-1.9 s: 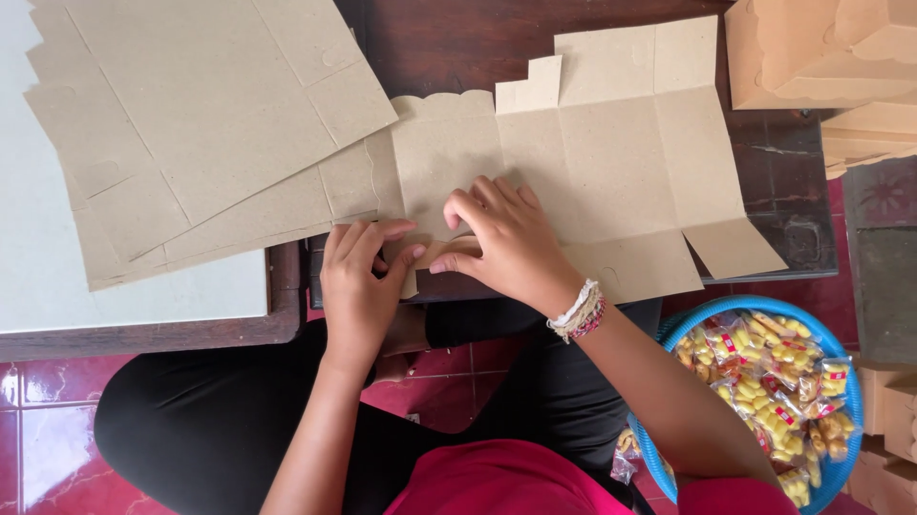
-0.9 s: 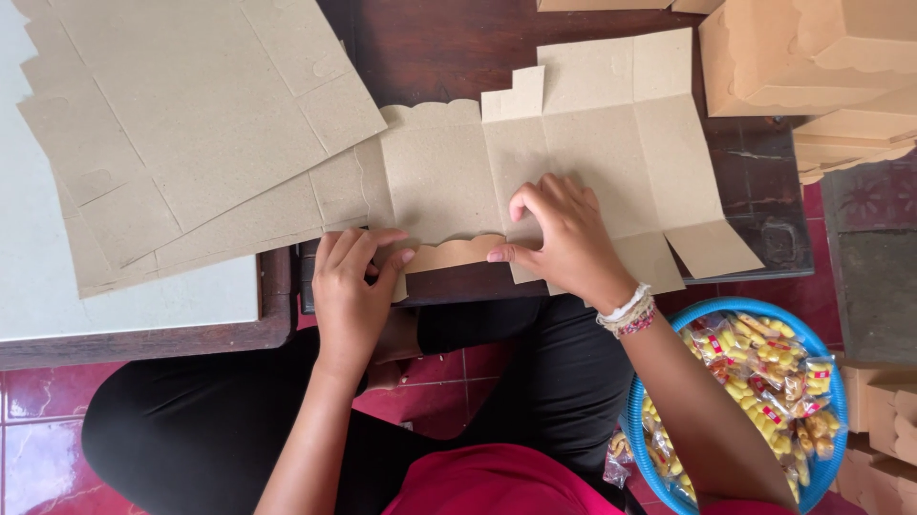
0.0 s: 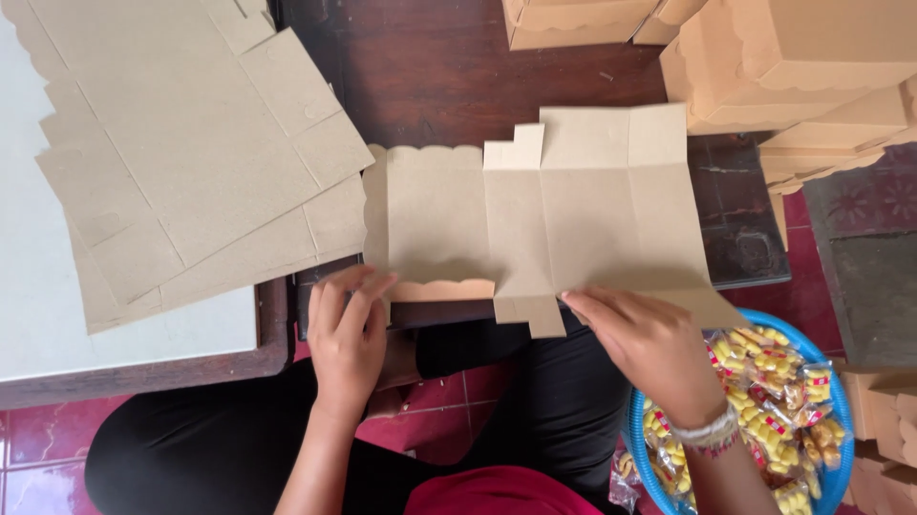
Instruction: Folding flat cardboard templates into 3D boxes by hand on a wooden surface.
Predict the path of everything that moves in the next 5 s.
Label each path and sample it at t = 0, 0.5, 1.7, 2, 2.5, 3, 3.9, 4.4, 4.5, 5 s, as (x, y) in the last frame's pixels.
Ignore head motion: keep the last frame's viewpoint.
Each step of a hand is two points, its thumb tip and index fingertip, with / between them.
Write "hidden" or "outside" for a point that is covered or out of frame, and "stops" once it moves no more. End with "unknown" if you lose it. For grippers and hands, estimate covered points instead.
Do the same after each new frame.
scalloped cardboard box template: (552, 229) (567, 283) (419, 234) (403, 216) (402, 209) stops
left hand: (366, 287)/(391, 277) (404, 330)/(419, 340) (308, 287)/(265, 242) (275, 230)/(229, 174) (472, 298)/(482, 260) (464, 282)/(476, 248) (461, 286)/(495, 251) (461, 287)/(494, 261) stops
right hand: (583, 315)/(567, 304) (566, 378)/(544, 342) (512, 285)/(508, 244) (532, 285)/(523, 259) (535, 280)/(533, 259) (537, 275)/(531, 260) (532, 233)/(540, 233) (526, 233)/(543, 228) (528, 235)/(544, 230) (548, 251)/(553, 232)

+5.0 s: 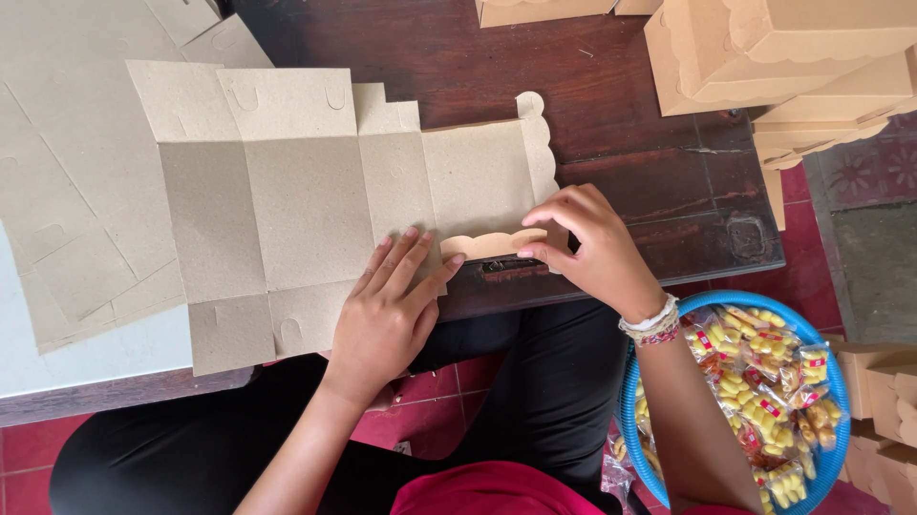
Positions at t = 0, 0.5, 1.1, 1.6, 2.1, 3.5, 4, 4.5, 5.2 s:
left hand: (431, 288)/(462, 260) (432, 289)/(462, 260) (433, 289)/(462, 262) (435, 285)/(445, 246) (434, 287)/(437, 247) (436, 284)/(448, 241) stops
right hand: (524, 246)/(527, 227) (512, 253)/(529, 223) (484, 258)/(503, 222) (472, 258)/(491, 224) (435, 266)/(458, 227) (486, 257)/(511, 215) (499, 256)/(532, 207) (517, 251)/(552, 210) (571, 253)/(565, 226)

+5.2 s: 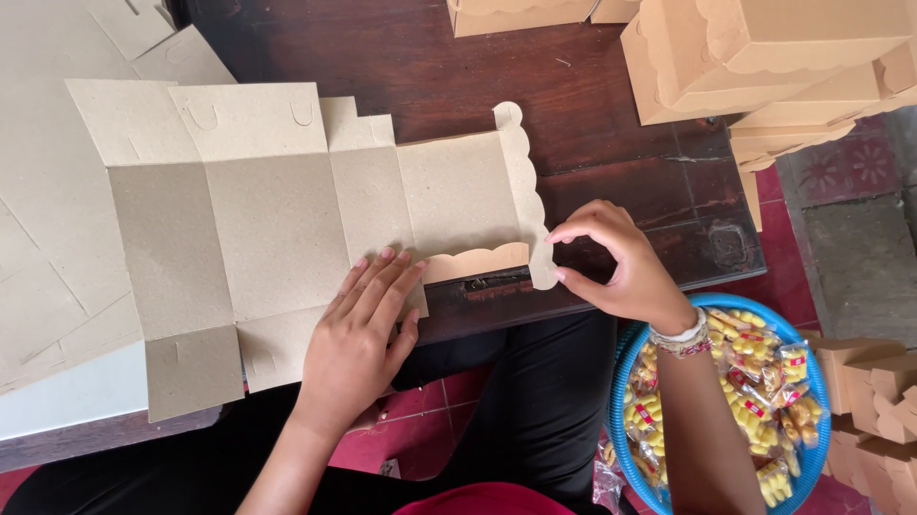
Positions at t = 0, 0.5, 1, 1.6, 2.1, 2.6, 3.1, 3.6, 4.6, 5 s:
left hand: (416, 308)/(424, 266) (416, 307)/(425, 265) (411, 306)/(433, 266) (514, 262)/(538, 226) (518, 264)/(533, 247) (515, 264)/(532, 248) (516, 268)/(537, 253) (518, 272)/(535, 258) (506, 263)/(519, 256) (502, 265)/(522, 249)
right hand: (554, 269)/(547, 242) (552, 276)/(550, 264) (542, 253)/(551, 256) (555, 239)/(557, 242) (552, 236)/(561, 240) (550, 236)/(561, 239) (546, 237)/(557, 237) (544, 242)/(551, 241) (523, 251)/(538, 226) (524, 236)/(548, 238)

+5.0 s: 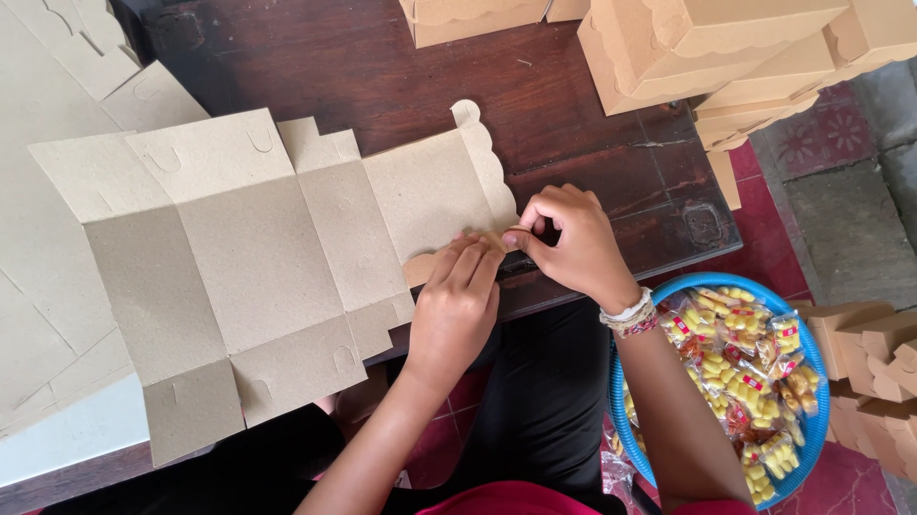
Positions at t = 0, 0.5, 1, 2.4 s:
right hand: (503, 237)/(526, 238) (500, 237)/(527, 233) (515, 229)/(536, 204) (510, 245)/(525, 211)

